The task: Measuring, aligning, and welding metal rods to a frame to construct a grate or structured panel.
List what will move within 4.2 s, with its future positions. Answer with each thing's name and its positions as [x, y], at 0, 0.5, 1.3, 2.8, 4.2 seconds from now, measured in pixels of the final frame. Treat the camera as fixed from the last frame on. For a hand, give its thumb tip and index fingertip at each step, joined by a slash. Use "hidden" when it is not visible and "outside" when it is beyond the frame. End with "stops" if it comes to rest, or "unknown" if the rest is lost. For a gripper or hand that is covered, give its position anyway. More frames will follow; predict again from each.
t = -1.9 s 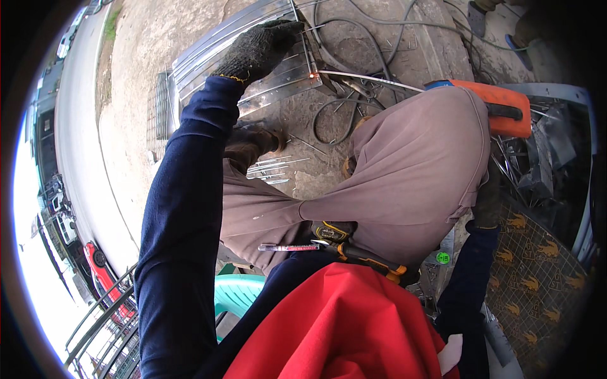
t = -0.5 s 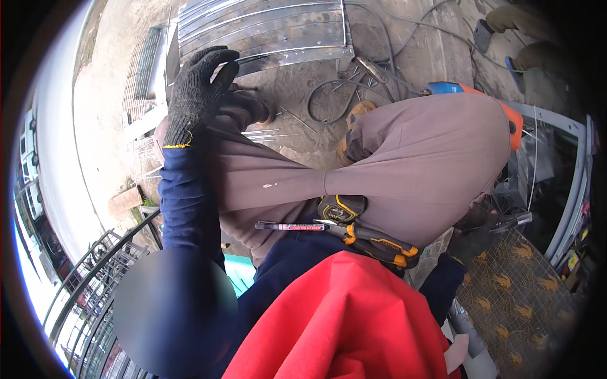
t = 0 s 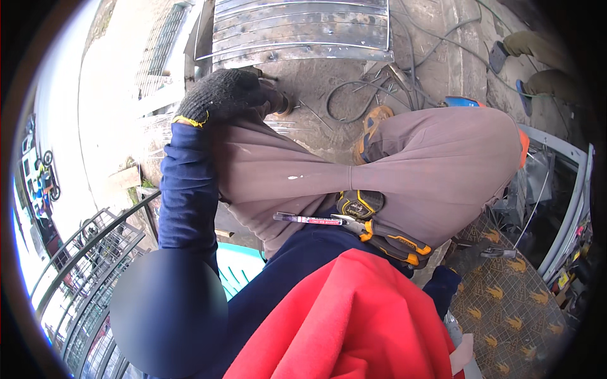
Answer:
rectangular metal rod frame: [296, 19] [296, 19] [296, 19] [297, 18] [313, 43]
left hand: [258, 91]/[254, 88] [256, 92]/[255, 84] [268, 92]/[263, 86] [195, 17]/[197, 17] [176, 49]/[175, 41]
right hand: [494, 240]/[486, 240] [479, 229]/[469, 227] [456, 227]/[445, 230] outside [465, 24]/[468, 15]

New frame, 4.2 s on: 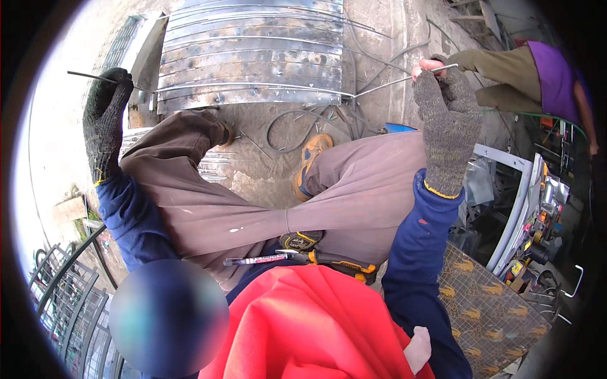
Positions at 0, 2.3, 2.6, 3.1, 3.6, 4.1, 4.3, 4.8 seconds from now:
rectangular metal rod frame: [261, 87] [286, 38] [267, 43] [255, 41] [252, 36] [244, 18] [259, 33] [261, 45]
left hand: [124, 82]/[123, 71] [221, 171]/[235, 151] [253, 144]/[249, 123] [165, 82]/[179, 78] [171, 80]/[183, 75] [155, 55]/[160, 53] [168, 54]/[171, 52] [162, 54]/[162, 56]
right hand: [418, 73]/[423, 62] [332, 115]/[320, 105] [274, 139]/[266, 127] [331, 60]/[335, 53] [309, 44]/[311, 32] [304, 62]/[308, 52] [300, 70]/[304, 57] [385, 54]/[391, 53]

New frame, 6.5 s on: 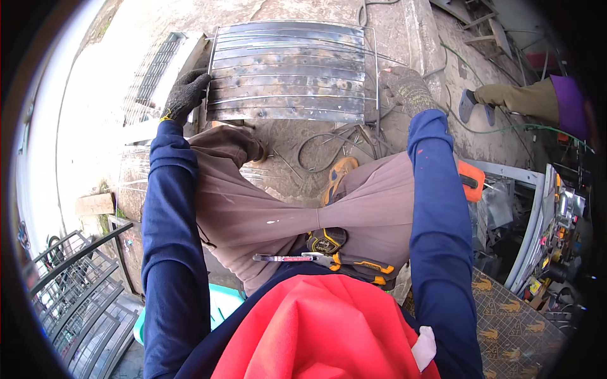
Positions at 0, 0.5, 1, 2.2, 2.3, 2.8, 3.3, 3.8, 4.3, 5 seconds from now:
left hand: [210, 74]/[211, 74] [223, 79]/[219, 69] [303, 111]/[301, 95] [295, 108]/[291, 103] [296, 106]/[290, 101] [301, 106]/[289, 98] [297, 108]/[294, 101] [291, 111]/[300, 103] stops
right hand: [382, 76]/[385, 75] [373, 79]/[378, 80] [374, 82]/[379, 81] [368, 84]/[371, 85] [369, 86]/[373, 86] [370, 87]/[377, 85] [367, 82]/[369, 86] [364, 86]/[369, 91] stops

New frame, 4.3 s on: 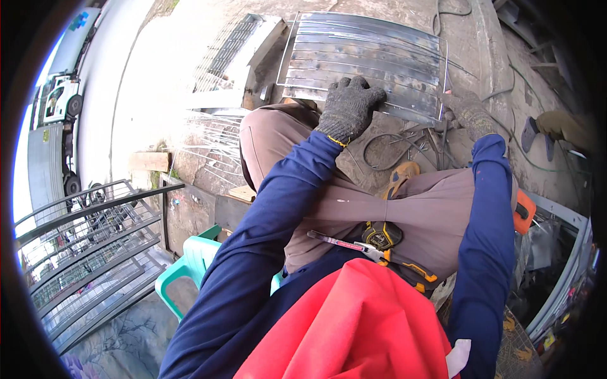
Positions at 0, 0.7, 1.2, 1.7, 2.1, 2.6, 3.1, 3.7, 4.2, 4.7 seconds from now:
left hand: [371, 106]/[380, 99] [371, 103]/[380, 99] [368, 103]/[379, 98] [368, 101]/[376, 99] [362, 100]/[370, 98] [362, 100]/[369, 100] [408, 116]/[412, 108] [406, 112]/[406, 104] stops
right hand: [439, 97]/[442, 96] [442, 95]/[444, 98] [438, 95]/[441, 99] [434, 97]/[437, 94] [431, 97]/[435, 94] [433, 92]/[434, 91] [435, 93]/[436, 94] [432, 89]/[434, 92] stops

